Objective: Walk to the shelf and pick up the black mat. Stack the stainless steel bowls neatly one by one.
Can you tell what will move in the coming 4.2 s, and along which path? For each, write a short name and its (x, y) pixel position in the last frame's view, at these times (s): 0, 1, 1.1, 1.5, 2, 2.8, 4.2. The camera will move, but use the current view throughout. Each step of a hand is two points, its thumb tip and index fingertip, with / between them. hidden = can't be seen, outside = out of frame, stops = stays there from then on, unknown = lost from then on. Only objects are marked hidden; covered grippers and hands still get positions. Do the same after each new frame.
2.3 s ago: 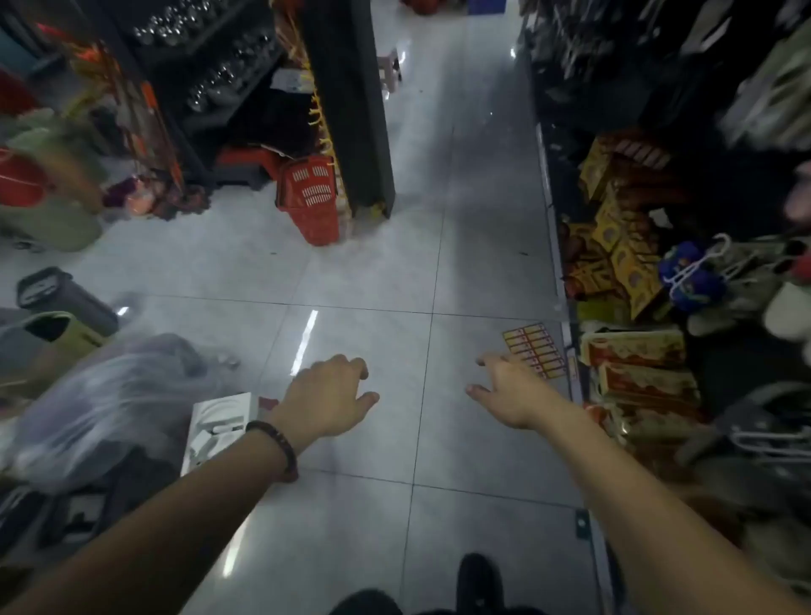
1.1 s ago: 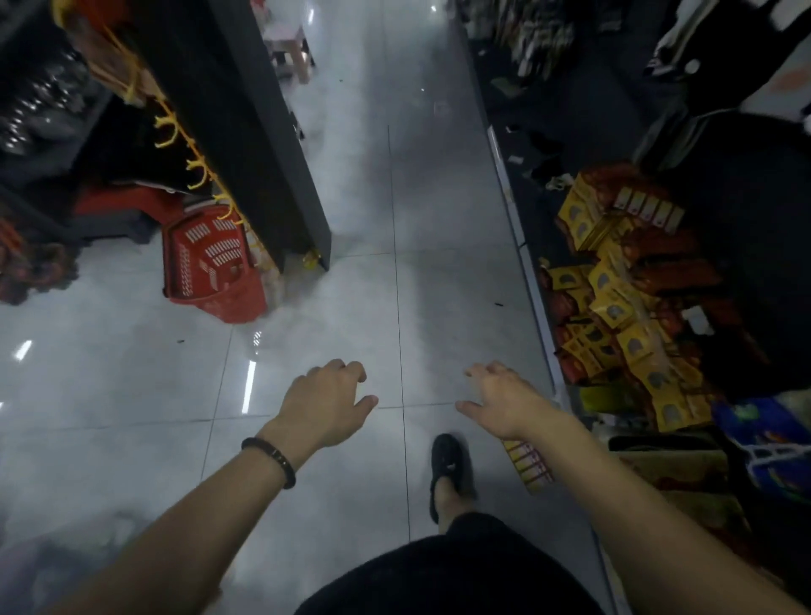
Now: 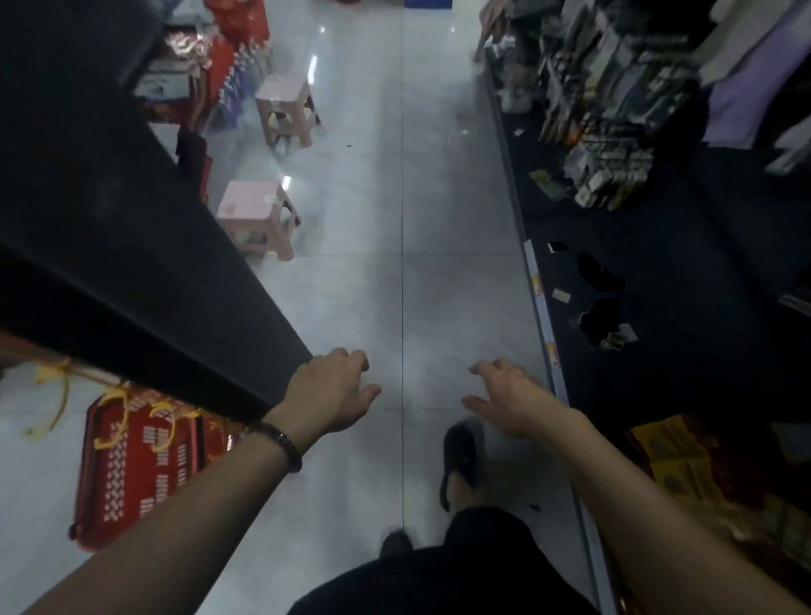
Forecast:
left hand: (382, 383)/(364, 363) (292, 112)/(278, 119) (278, 101)/(265, 108) (206, 83)/(193, 92) (104, 83)/(92, 95) outside outside
right hand: (466, 397)/(476, 366) (343, 123)/(349, 119) (319, 110)/(324, 107) (244, 79)/(246, 80) (153, 81)/(150, 84) (39, 69)/(40, 74) outside

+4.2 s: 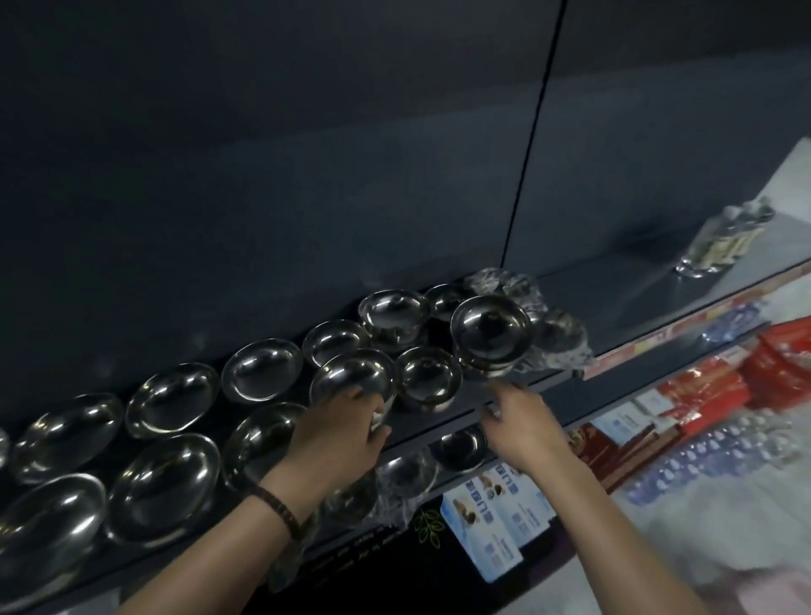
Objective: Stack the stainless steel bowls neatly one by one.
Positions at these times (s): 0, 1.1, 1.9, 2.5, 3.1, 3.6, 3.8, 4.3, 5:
stainless steel bowl: (490, 331) (437, 308) (351, 375) (348, 375) (352, 381) (352, 381) (352, 381) (352, 381) (355, 399)
stainless steel bowl: (393, 313) (393, 313) (393, 313) (393, 313) (395, 311) (384, 293) (359, 326) (353, 368) (354, 370)
stainless steel bowl: (354, 380) (354, 380) (354, 380) (354, 380) (354, 380) (354, 380) (354, 380) (354, 380) (357, 412)
left hand: (393, 421)/(385, 407) (330, 390)/(329, 381) (330, 392)/(323, 405) (322, 401)/(306, 380) (322, 399)/(314, 373) (317, 383)/(320, 372) (302, 366)/(316, 379) (314, 379)/(309, 371) (315, 385)/(322, 381)
right hand: (482, 407)/(482, 382) (465, 352)/(465, 344) (385, 405)/(382, 405) (387, 390)/(388, 377) (414, 336)/(418, 326) (408, 328)/(410, 316) (397, 369)/(393, 358) (383, 406)/(379, 390) (393, 374)/(385, 377)

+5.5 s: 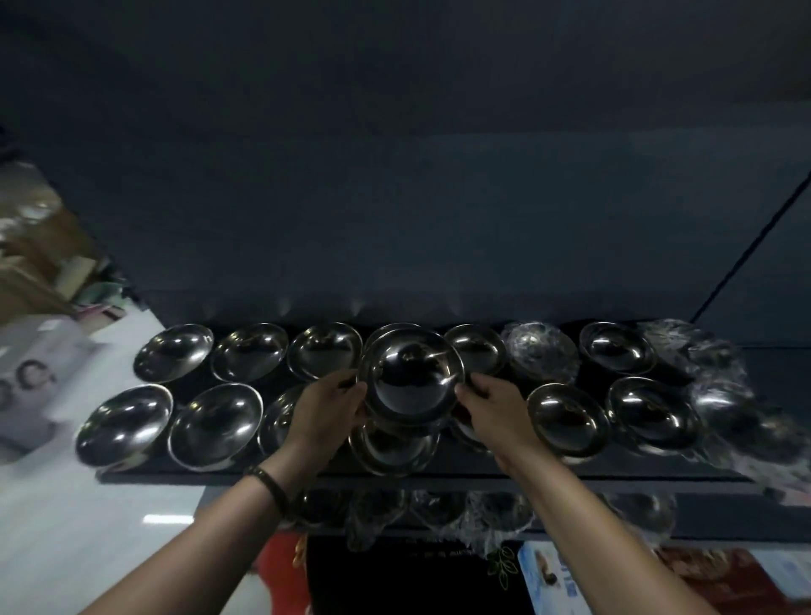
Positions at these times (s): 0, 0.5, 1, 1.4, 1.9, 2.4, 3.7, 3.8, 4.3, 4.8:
stainless steel bowl: (411, 404) (390, 437) (391, 443) hidden hidden hidden hidden hidden hidden hidden
stainless steel bowl: (411, 377) (388, 407) (390, 414) (394, 410) (394, 410) (394, 410) hidden hidden hidden hidden
stainless steel bowl: (411, 420) (393, 452) (394, 458) hidden hidden hidden hidden hidden hidden hidden
stainless steel bowl: (393, 330) (393, 330) (393, 330) (393, 330) (399, 347) (397, 335) (391, 404) (390, 404) (392, 383) (391, 383)
left hand: (363, 385)/(372, 382) (344, 422)/(347, 435) (349, 428)/(346, 438) (389, 445)/(367, 387) (396, 457)/(369, 382) (386, 441)/(367, 389) (353, 422)/(353, 397) (353, 423)/(357, 395) (360, 396)/(365, 376) (270, 454)/(254, 460)
right hand: (459, 386)/(451, 395) (433, 409)/(431, 426) (432, 415)/(436, 430) (433, 374)/(428, 365) (430, 372)/(426, 374) (426, 351)/(422, 352) (428, 442)/(418, 426) (424, 446)/(419, 418) (423, 429)/(418, 399) (399, 450)/(411, 405)

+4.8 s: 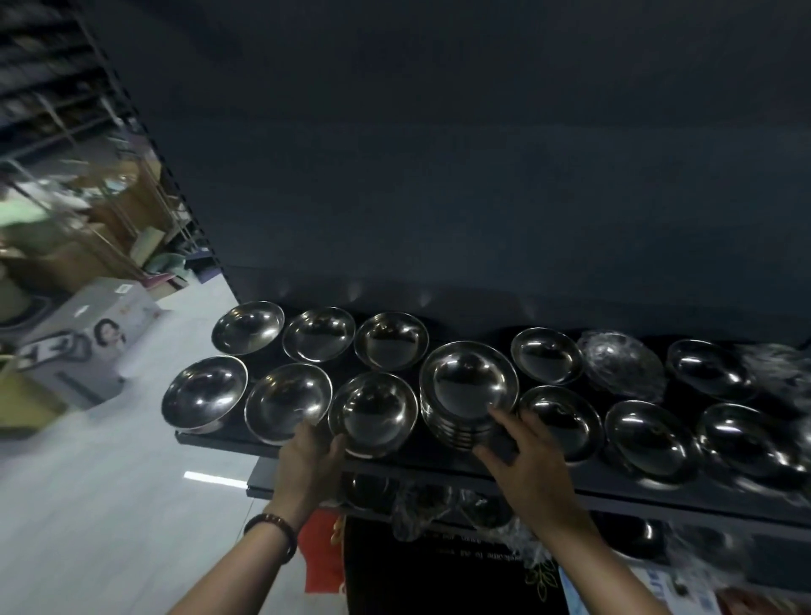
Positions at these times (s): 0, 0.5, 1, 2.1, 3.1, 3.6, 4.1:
stainless steel bowl: (373, 413) (373, 414) (370, 367) (470, 380) stops
stainless steel bowl: (392, 341) (392, 341) (392, 341) (392, 341) (392, 341) (389, 336) (406, 295)
left hand: (342, 437)/(326, 441) (340, 435)/(335, 451) (324, 387)/(325, 408) (423, 375)/(422, 404) (384, 369)/(382, 366) (380, 371)/(385, 367) (390, 338)/(393, 334)
right hand: (474, 451)/(488, 406) (473, 456)/(493, 398) (477, 454)/(512, 391) (485, 440)/(518, 375) (488, 433)/(501, 396) (491, 431)/(501, 401) (493, 428)/(506, 396)

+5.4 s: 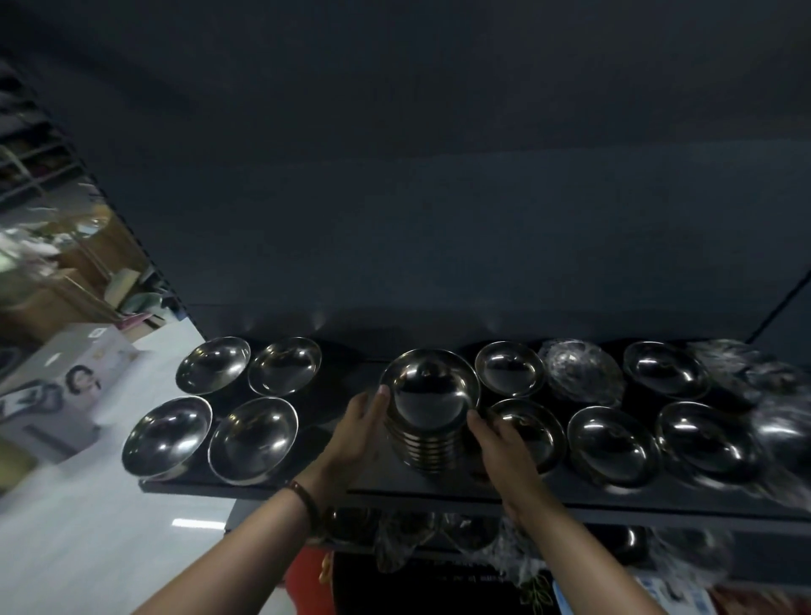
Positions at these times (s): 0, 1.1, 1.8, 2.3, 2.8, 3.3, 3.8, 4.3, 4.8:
stainless steel bowl: (430, 465) (367, 435) stops
stainless steel bowl: (430, 391) (357, 366) (357, 366) (357, 366) (357, 366) (357, 366) hidden hidden hidden
stainless steel bowl: (253, 440) (253, 440) (253, 440) (257, 431) (254, 427) (273, 344) (355, 340) (361, 360) (363, 361)
left hand: (384, 381)/(385, 396) (313, 366)/(339, 386) (258, 465)/(258, 449) (266, 462)/(262, 466) (250, 463)/(257, 455) (257, 389)/(263, 385) (315, 374)/(327, 372) (325, 393)/(336, 390) (308, 383)/(313, 372)
right hand: (471, 413)/(463, 414) (385, 385)/(387, 391) (354, 437)/(374, 388) (346, 450)/(372, 394) (358, 436)/(374, 393) (372, 418)/(379, 389) (383, 405)/(397, 364) (371, 413)/(388, 368) (356, 407)/(390, 367)

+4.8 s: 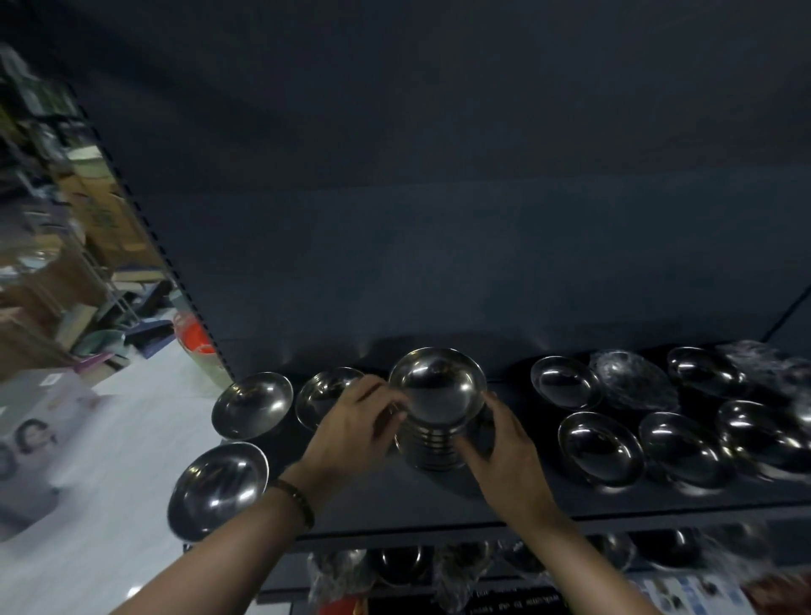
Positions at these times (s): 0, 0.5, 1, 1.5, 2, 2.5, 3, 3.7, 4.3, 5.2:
stainless steel bowl: (435, 462) (435, 462) (435, 462) (435, 462) (435, 462) (435, 462) (428, 459) (382, 452) (374, 456) (374, 456)
stainless steel bowl: (327, 396) (327, 396) (335, 397) (330, 368) (399, 331) (436, 372) (422, 375) (375, 372) stops
stainless steel bowl: (218, 491) (218, 491) (218, 491) (218, 491) (218, 491) (218, 491) (218, 491) (218, 491) (222, 484) (247, 417)
left hand: (401, 415)/(405, 403) (329, 437)/(329, 433) (323, 440)/(334, 437) (329, 409)/(335, 405) (383, 380)/(395, 378) (416, 411)/(429, 413) (408, 421)/(420, 420) (340, 450)/(343, 407) (229, 534)/(239, 514) (250, 472)/(255, 466)
right hand: (456, 435)/(482, 390) (456, 442)/(480, 390) (455, 442)/(481, 391) (454, 440)/(475, 390) (475, 428)/(482, 397) (484, 415)/(489, 394) (455, 405)/(457, 402) (407, 402)/(414, 392) (372, 460)/(398, 398) (391, 454)/(406, 397)

